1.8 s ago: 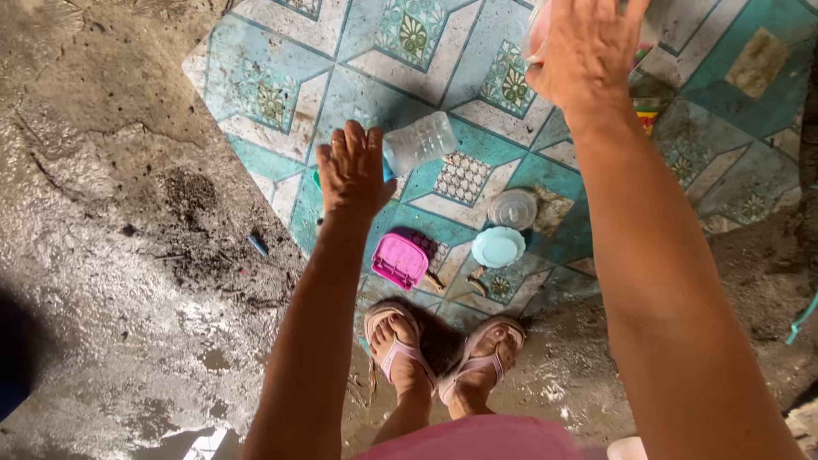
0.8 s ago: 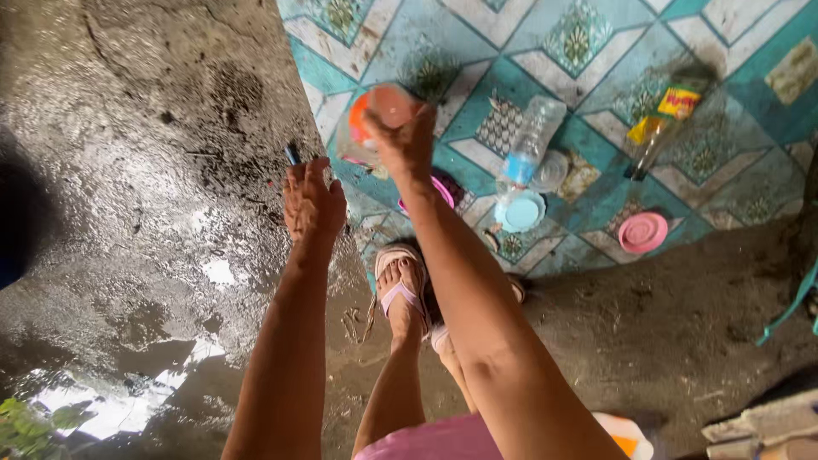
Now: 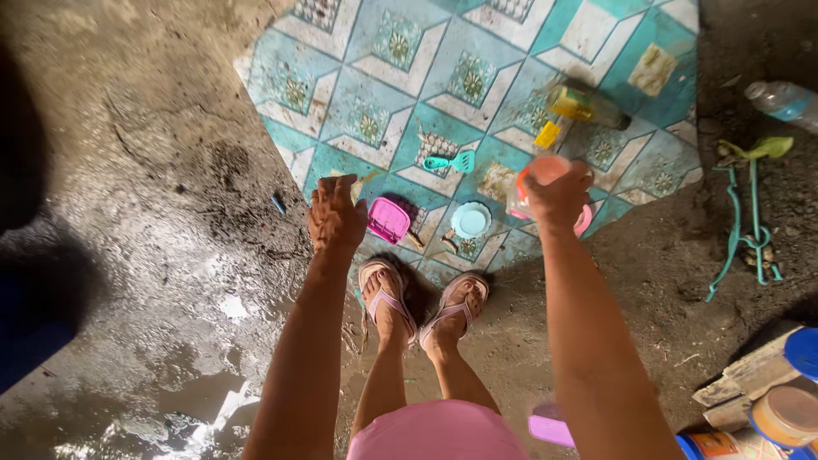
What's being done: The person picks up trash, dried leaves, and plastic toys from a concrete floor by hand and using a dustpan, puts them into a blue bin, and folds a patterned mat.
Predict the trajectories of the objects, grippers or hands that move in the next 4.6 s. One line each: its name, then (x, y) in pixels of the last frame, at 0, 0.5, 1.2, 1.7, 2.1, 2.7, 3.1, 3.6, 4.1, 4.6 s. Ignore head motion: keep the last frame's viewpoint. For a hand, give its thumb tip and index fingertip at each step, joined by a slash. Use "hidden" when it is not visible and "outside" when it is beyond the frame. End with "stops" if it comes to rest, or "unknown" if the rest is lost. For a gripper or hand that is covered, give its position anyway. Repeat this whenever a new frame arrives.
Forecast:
teal patterned mat: (479, 115) (479, 115) (479, 115) (503, 107) (535, 125) (521, 228) (615, 159) outside (161, 83) hidden
clear jar with orange bear top: (539, 185) (549, 153) (594, 192) (594, 192) (594, 192) (594, 192) (594, 192) (594, 192) hidden hidden
left hand: (364, 204)/(354, 178) (367, 155)/(354, 115) (262, 50)/(254, 15) (259, 50)/(251, 12) (339, 78)/(323, 35) outside unknown
right hand: (528, 182)/(573, 166) (561, 158)/(584, 132) (366, 29)/outside (332, 34)/(330, 38) (420, 57)/(419, 59) (699, 214)/(692, 213) unknown

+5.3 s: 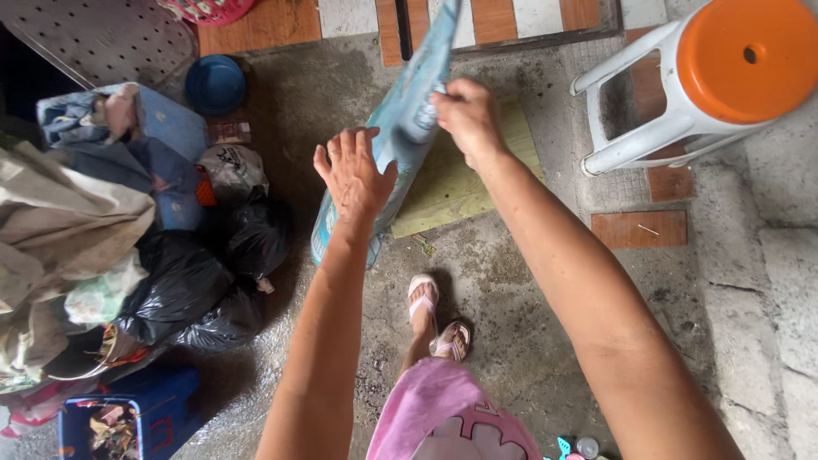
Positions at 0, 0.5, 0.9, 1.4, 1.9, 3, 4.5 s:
teal patterned mat: (396, 147) (452, 171) (444, 188) (426, 194) (423, 195) (491, 76) outside
yellow wood-grain sheet: (467, 172) (467, 172) (467, 172) (467, 172) (482, 124) (546, 129) outside
left hand: (392, 165)/(372, 130) (454, 169)/(437, 140) (492, 173)/(474, 152) (475, 154)/(473, 156) (468, 153)/(465, 154) (512, 116)/(508, 98) outside
right hand: (437, 99)/(439, 105) (530, 115)/(528, 111) (529, 127)/(525, 121) (538, 164)/(543, 160) (525, 166)/(527, 169) (525, 81)/(529, 45) outside

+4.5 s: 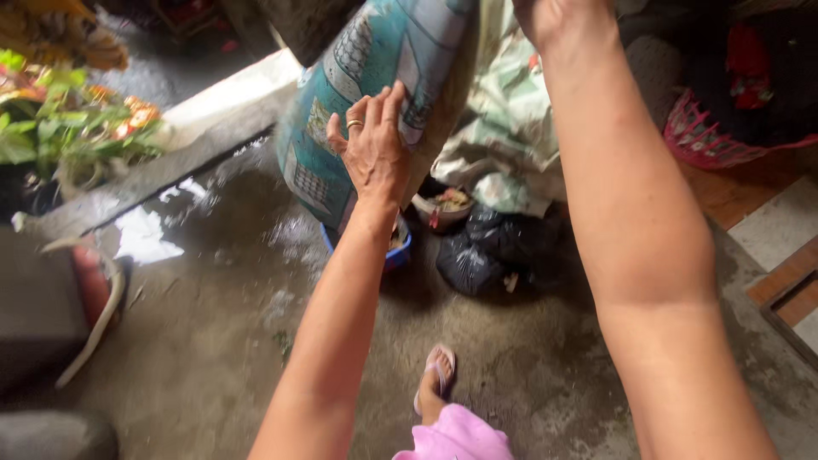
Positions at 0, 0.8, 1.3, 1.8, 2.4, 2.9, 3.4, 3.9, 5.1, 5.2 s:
teal patterned mat: (371, 102) (476, 95) (389, 206) (389, 206) (389, 206) (389, 206) (389, 206) hidden hidden hidden
yellow wood-grain sheet: (467, 83) (469, 100) (469, 100) (469, 100) hidden hidden hidden hidden hidden hidden
left hand: (405, 125)/(395, 78) (444, 145)/(453, 117) (427, 238)/(444, 215) (439, 371)/(470, 352) outside outside outside outside outside outside
right hand: outside (557, 181)/(561, 181) (507, 334)/(516, 333) outside outside outside outside outside outside outside

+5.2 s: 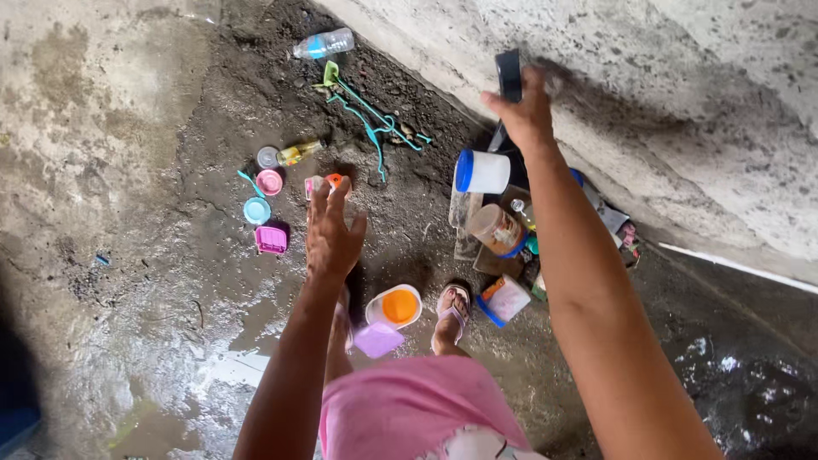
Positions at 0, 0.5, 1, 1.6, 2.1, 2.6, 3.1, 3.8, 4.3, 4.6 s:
black long-handled dustpan: (492, 151) (489, 155) (421, 160) (242, 262) (184, 358) (192, 347) (207, 355) stops
cement-stained wooden float: (464, 224) (464, 224) (464, 224) (464, 224) (464, 224) (464, 224) (464, 224) (464, 224) (429, 254) (432, 263)
brown wooden float: (498, 262) (498, 262) (498, 262) (498, 262) (498, 262) (498, 262) (498, 262) (498, 262) (503, 250) (512, 241)
left hand: (362, 214)/(344, 178) (356, 236)/(332, 200) (278, 309)/(245, 281) outside/(106, 451) outside outside (150, 452)/outside (384, 297)/(376, 281) (436, 262)/(438, 249) (432, 262)/(435, 253)
right hand: (483, 103)/(522, 77) (515, 150)/(522, 146) (456, 199)/(461, 199) (195, 327)/(190, 327) (77, 454)/(54, 450) (122, 453)/(120, 447) (268, 345)/(266, 334) (462, 277)/(467, 268) (499, 242)/(524, 240) (510, 244)/(531, 235)

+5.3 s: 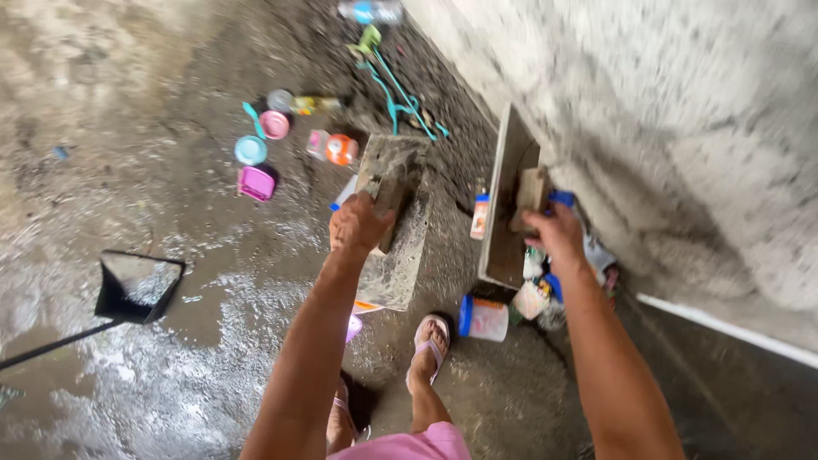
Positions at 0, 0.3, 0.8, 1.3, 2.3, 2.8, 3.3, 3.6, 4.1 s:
cement-stained wooden float: (390, 220) (324, 214) outside outside outside outside stops
brown wooden float: (514, 198) (443, 164) (39, 190) outside outside outside stops
left hand: (392, 215)/(370, 204) (312, 211)/(280, 206) outside outside outside outside outside outside outside
right hand: (527, 215)/(533, 203) (441, 181)/(466, 156) outside outside outside outside outside outside outside

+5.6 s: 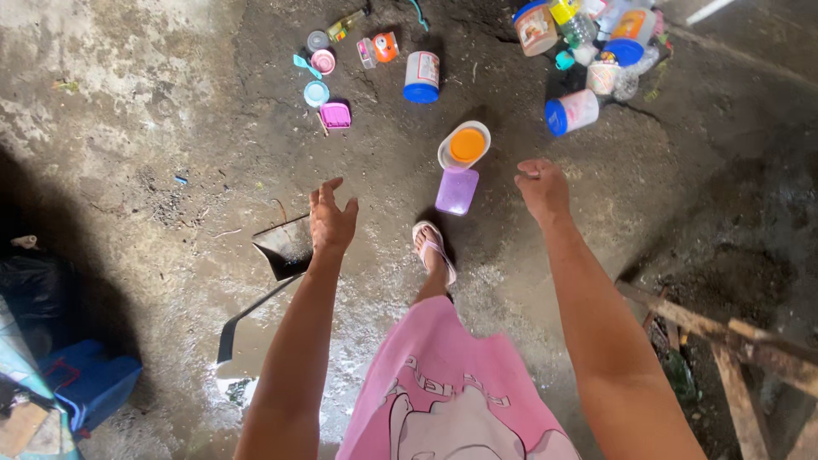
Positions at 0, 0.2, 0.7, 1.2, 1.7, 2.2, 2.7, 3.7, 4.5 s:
purple rectangular lid: (456, 190) (456, 190) (456, 190) (456, 190) (462, 170) (423, 131) (321, 170) (183, 205) hidden
white oval tub with orange lid inside: (464, 146) (464, 146) (464, 146) (464, 146) (467, 140) (424, 129) (318, 159) (210, 204) hidden
left hand: (355, 202)/(337, 180) (366, 172)/(351, 152) (406, 140)/(398, 125) (444, 166)/(444, 163) (447, 166)/(443, 167) (404, 163)/(403, 170) (312, 208)/(303, 212) (274, 201)/(261, 202) (474, 70)/(460, 55)
right hand: (518, 179)/(521, 168) (520, 155)/(522, 146) (508, 122)/(507, 117) (496, 128)/(494, 121) (490, 130)/(491, 128) (460, 129)/(462, 129) (365, 164)/(367, 163) (369, 157)/(370, 152) (555, 79)/(573, 72)

